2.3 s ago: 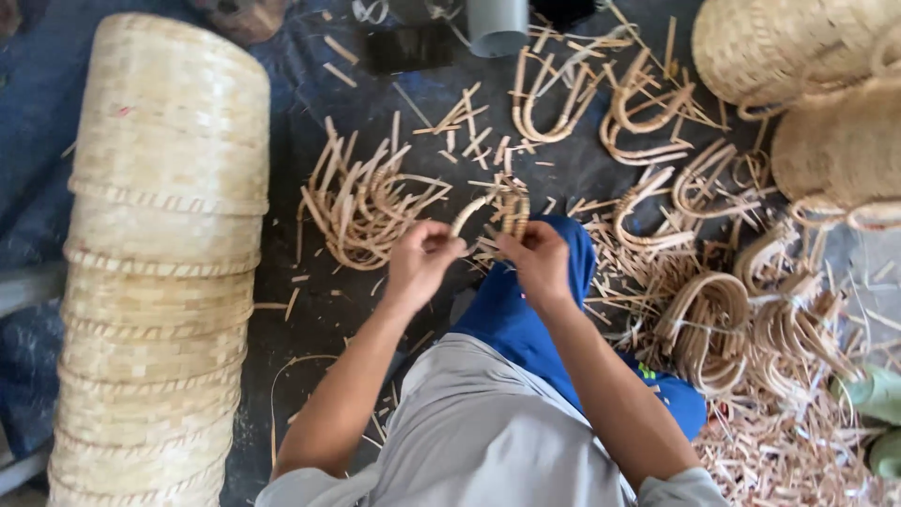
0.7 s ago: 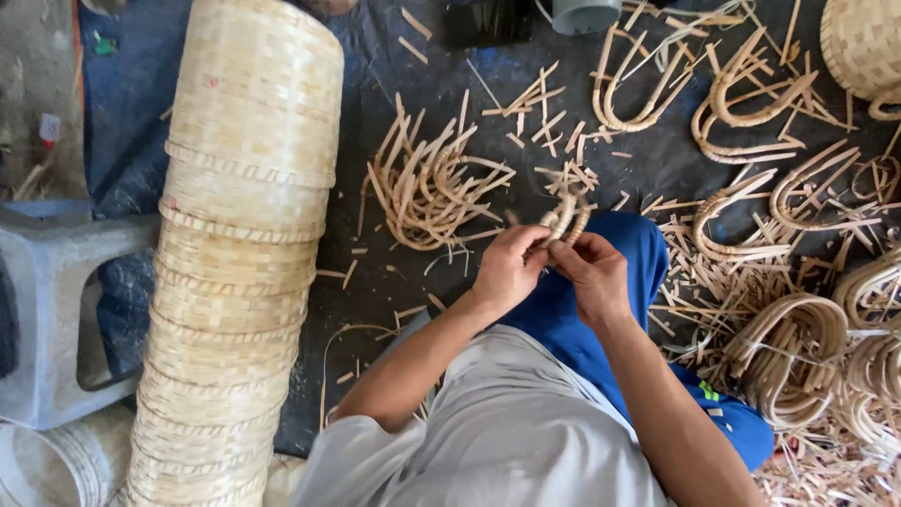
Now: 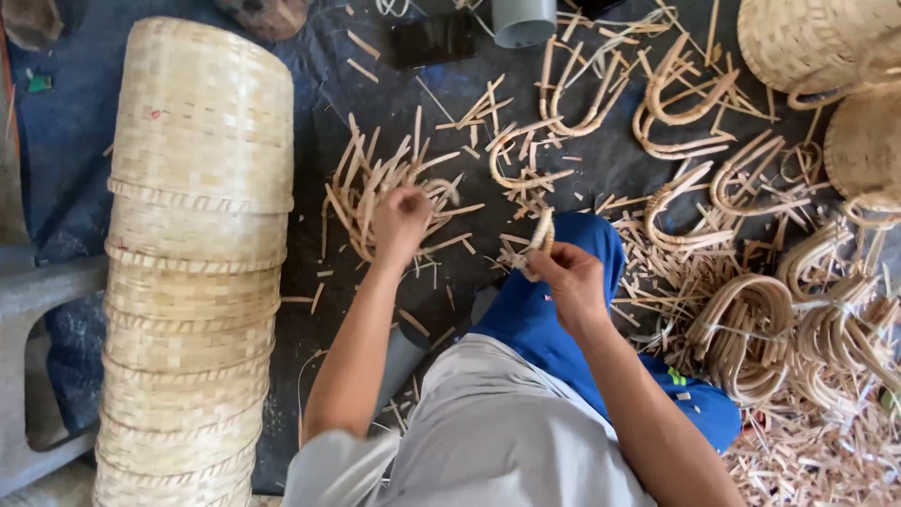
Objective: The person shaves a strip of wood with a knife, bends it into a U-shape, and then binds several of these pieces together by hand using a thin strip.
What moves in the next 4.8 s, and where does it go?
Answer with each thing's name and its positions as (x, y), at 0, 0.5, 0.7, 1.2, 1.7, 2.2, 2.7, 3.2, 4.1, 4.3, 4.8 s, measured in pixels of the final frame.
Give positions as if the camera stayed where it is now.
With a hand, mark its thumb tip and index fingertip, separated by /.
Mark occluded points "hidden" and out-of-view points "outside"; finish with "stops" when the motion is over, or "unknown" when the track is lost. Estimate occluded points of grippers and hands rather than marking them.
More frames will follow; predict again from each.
U-shaped wrapped bamboo handle: (500, 175) (500, 175) (500, 175) (500, 175) (500, 175) (500, 175) (500, 177) (574, 158) (564, 236) (562, 234) (607, 219)
pair of U-shaped bamboo handles: (541, 237) (550, 233) (570, 230) (620, 180) (694, 145) (660, 183) (655, 192) stops
U-shaped wrapped bamboo handle: hidden (458, 159) (458, 159) (458, 159) (458, 159) (458, 159) (458, 166) (468, 170) (555, 234) (553, 232) (597, 217)
left hand: (427, 202)/(421, 193) (529, 266)/(522, 255) (555, 269)/(545, 257) (513, 239)/(505, 226) (488, 214)/(480, 205) (479, 198)/(473, 190) (448, 176)/(437, 160) (462, 179)/(457, 171) (554, 264)/(548, 246) (556, 261)/(549, 238) (396, 266)/(395, 250)
right hand: (531, 254)/(530, 253) (547, 250)/(540, 236) (561, 263)/(555, 245) (607, 217)/(613, 208) (687, 161)/(688, 166) (645, 210)/(657, 200) (511, 198)/(510, 181) (578, 192)/(584, 176) (571, 241)/(575, 230) (568, 251)/(551, 253) (584, 243)/(576, 242)

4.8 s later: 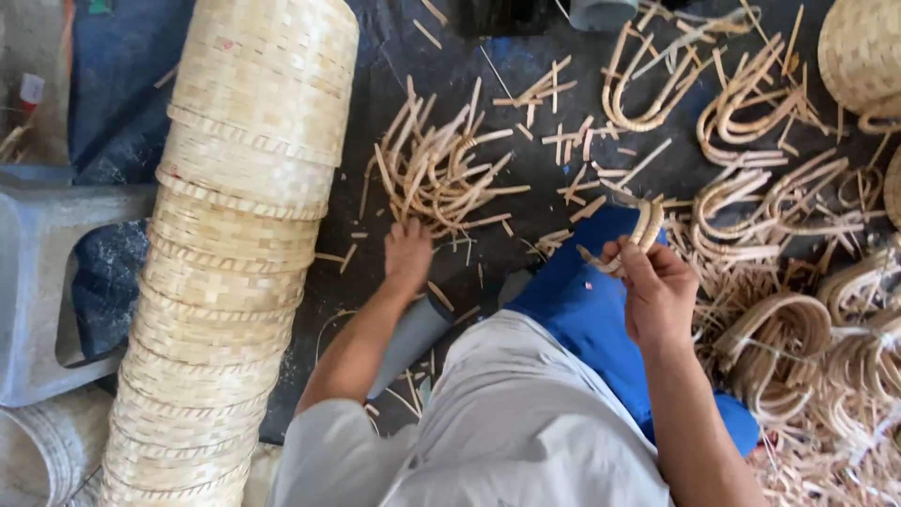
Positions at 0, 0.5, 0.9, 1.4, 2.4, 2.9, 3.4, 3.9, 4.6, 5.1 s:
U-shaped wrapped bamboo handle: (652, 225) (642, 228) (547, 180) (549, 177) (549, 177) (549, 177) (549, 177) (549, 177) (549, 177) (552, 159)
U-shaped wrapped bamboo handle: (641, 223) (630, 225) (543, 190) (562, 191) (562, 191) (562, 191) (562, 191) (562, 191) (562, 191) hidden
U-shaped wrapped bamboo handle: hidden hidden hidden hidden (547, 142) (542, 131) (561, 116) (545, 195) (540, 188) (476, 156)
U-shaped wrapped bamboo handle: hidden hidden hidden hidden (574, 221) (660, 239) (625, 217) (570, 209) (548, 192) (484, 160)
U-shaped wrapped bamboo handle: hidden hidden (393, 215) (378, 236) (516, 198) (484, 139) hidden hidden hidden hidden
left hand: (424, 244)/(426, 228) (408, 227)/(397, 226) (415, 214)/(373, 223) (398, 234)/(389, 228) (524, 235)/(523, 224) (534, 156)/(532, 147) (555, 144)/(551, 130) (559, 229)/(556, 196) (540, 222)/(539, 202) (489, 191)/(480, 162)
right hand: (630, 245)/(620, 243) (624, 246)/(613, 242) (541, 219)/(550, 212) (486, 250)/(489, 236) (541, 257)/(542, 238) (618, 254)/(625, 245) (585, 248)/(597, 245) (555, 255)/(558, 236) (541, 248)/(551, 234) (563, 188)/(560, 185)

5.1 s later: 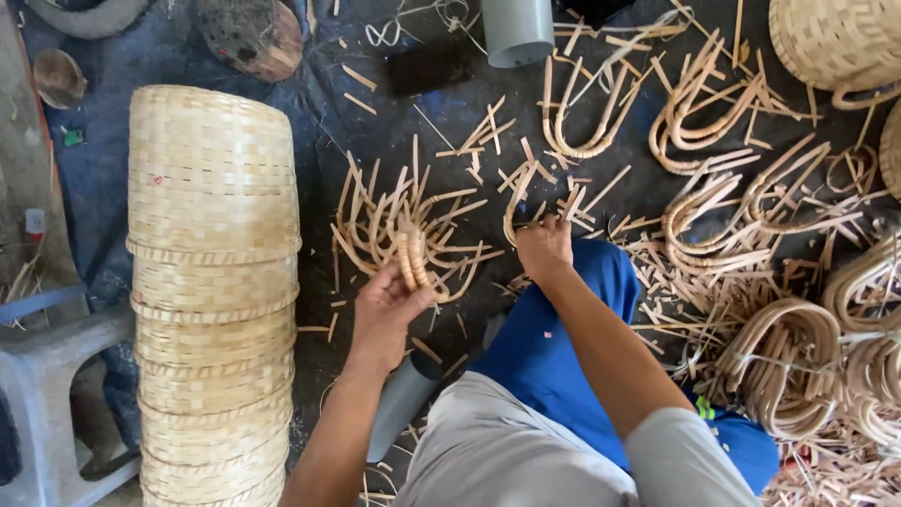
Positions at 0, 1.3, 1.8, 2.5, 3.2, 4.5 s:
U-shaped wrapped bamboo handle: (511, 214) (553, 325) (529, 310) (566, 341) (592, 364) (637, 342)
U-shaped wrapped bamboo handle: (405, 261) (517, 325) (514, 309) (526, 326) (531, 347) (557, 339)
U-shaped wrapped bamboo handle: (418, 258) (541, 364) (522, 329) (550, 348) (579, 367) (624, 340)
left hand: (428, 290)/(417, 258) (534, 375)/(532, 331) (519, 355)/(525, 314) (545, 379)/(538, 336) (559, 398)/(563, 366) (550, 370)/(543, 352)
right hand: (528, 242)/(526, 237) (546, 369)/(546, 337) (528, 356)/(522, 330) (543, 385)/(540, 360) (560, 406)/(557, 384) (600, 360)/(593, 347)

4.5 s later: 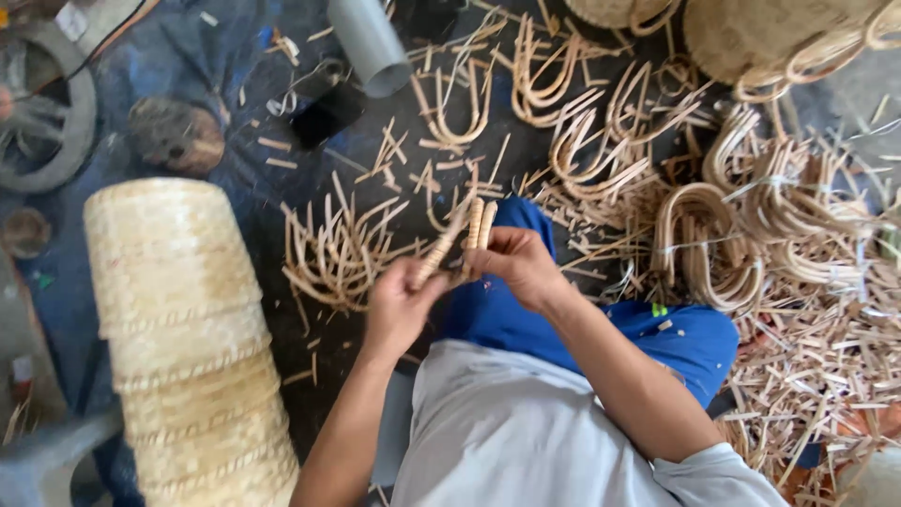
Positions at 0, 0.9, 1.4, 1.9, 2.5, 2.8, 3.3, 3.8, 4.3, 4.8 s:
U-shaped wrapped bamboo handle: (487, 225) (458, 149) stops
U-shaped wrapped bamboo handle: hidden (426, 205) (400, 216) (423, 229) (412, 231) (433, 231) (433, 220) (422, 230) (425, 231) (406, 233)
U-shaped wrapped bamboo handle: (438, 253) (332, 243) (387, 236) (425, 235) (409, 232) (440, 237) (444, 227) (428, 236) (429, 235) hidden
U-shaped wrapped bamboo handle: (474, 225) (454, 140) stops
U-shaped wrapped bamboo handle: hidden hidden hidden hidden hidden hidden (392, 267) (371, 235) (306, 239) (343, 256)
left hand: (441, 278)/(432, 268) (354, 254)/(353, 254) (407, 265)/(401, 254) (434, 271)/(426, 252) (414, 258)/(409, 244) (426, 270)/(423, 258) (396, 293)/(395, 281) (402, 265)/(394, 244) (300, 269)/(299, 241) (368, 268)/(335, 238)
right hand: (472, 253)/(467, 248) (446, 230)/(447, 227) (420, 231)/(422, 234) (436, 263)/(427, 251) (433, 274)/(426, 262) (443, 264)/(444, 257) (448, 257)/(448, 247) (437, 271)/(440, 264) (436, 264)/(439, 259) (422, 272)/(418, 261)

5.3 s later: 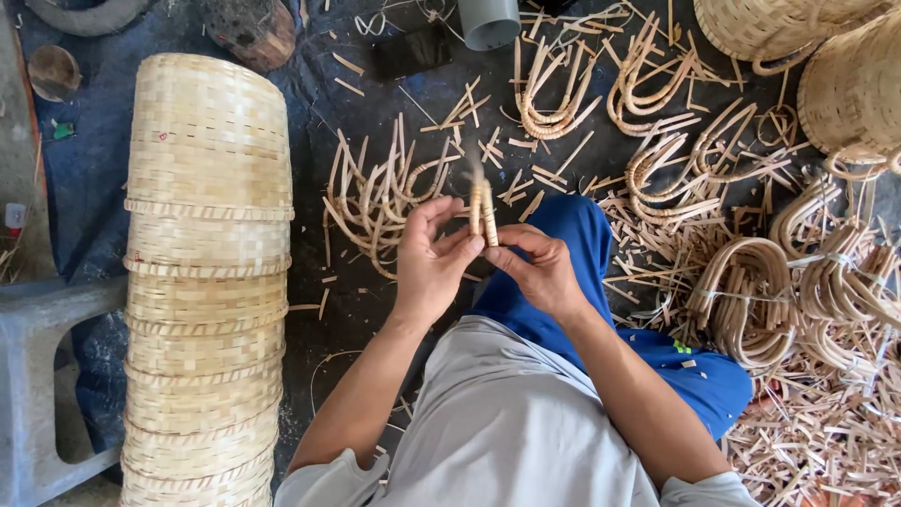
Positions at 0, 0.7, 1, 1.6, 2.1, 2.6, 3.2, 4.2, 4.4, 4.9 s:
U-shaped wrapped bamboo handle: (490, 215) (500, 228) (490, 233) (493, 230) (542, 155) (539, 143) (547, 152) stops
U-shaped wrapped bamboo handle: (476, 213) (492, 230) (481, 234) (484, 232) (547, 147) (534, 139) (549, 143) stops
U-shaped wrapped bamboo handle: hidden hidden hidden (416, 239) (416, 239) (425, 231) (481, 179) (506, 158) stops
U-shaped wrapped bamboo handle: hidden hidden hidden hidden hidden hidden hidden (437, 214) (453, 250) (475, 250)
U-shaped wrapped bamboo handle: hidden hidden hidden hidden hidden hidden hidden (450, 239) (492, 227) (491, 231)
left hand: (476, 239)/(450, 202) (489, 239)/(493, 226) (478, 229)/(478, 219) (466, 230)/(472, 220) (433, 278)/(418, 279) (445, 266)/(424, 271) (463, 263)/(462, 254) (439, 213)/(428, 204) (447, 210)/(440, 207) (461, 217)/(457, 205)
right hand: (488, 255)/(485, 242) (496, 265)/(485, 257) (504, 262)/(491, 248) (484, 275)/(479, 257) (550, 179)/(553, 174) (555, 161)/(554, 154) (469, 247)/(470, 250) (466, 260)/(467, 239) (469, 261)/(463, 254) (493, 277)/(486, 257)

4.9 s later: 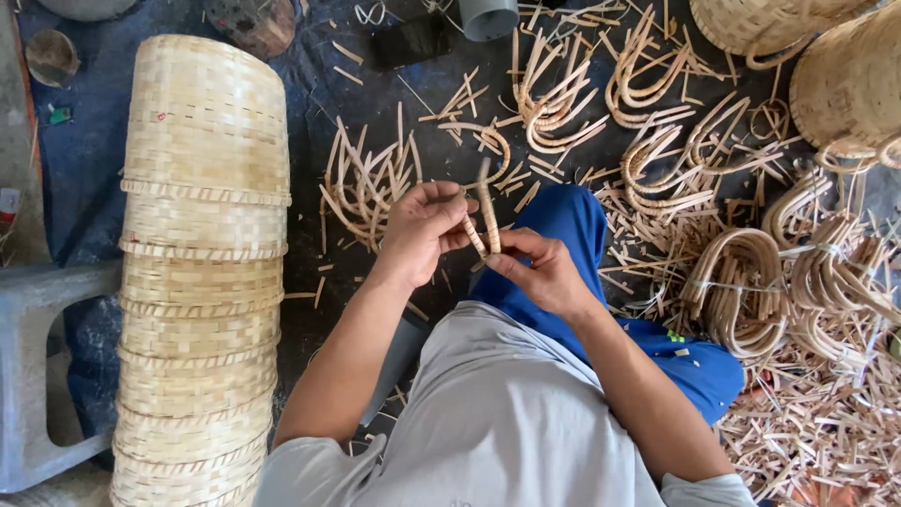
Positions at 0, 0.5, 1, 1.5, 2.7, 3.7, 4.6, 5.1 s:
U-shaped wrapped bamboo handle: (504, 149) (504, 149) (504, 149) (504, 149) (475, 185) (644, 362) (531, 264) (510, 233)
U-shaped wrapped bamboo handle: (473, 235) (458, 186) (490, 221) (446, 206) (393, 206) (562, 297) (502, 257) (475, 242)
U-shaped wrapped bamboo handle: (489, 215) (503, 201) (500, 216) (456, 203) (404, 203) (575, 299) (511, 257) (492, 238)
left hand: (460, 202)/(456, 191) (477, 225)/(469, 199) (500, 249)/(493, 223) (467, 231)/(454, 211) (417, 227)/(407, 213) (578, 332)/(572, 305) (515, 298)/(509, 271) (491, 278)/(481, 254)
right hand: (491, 262)/(484, 242) (535, 240)/(527, 223) (519, 230)/(526, 201) (482, 246)/(477, 230) (501, 201)/(508, 199) (598, 330)/(634, 290) (525, 290)/(509, 279) (495, 273)/(492, 265)

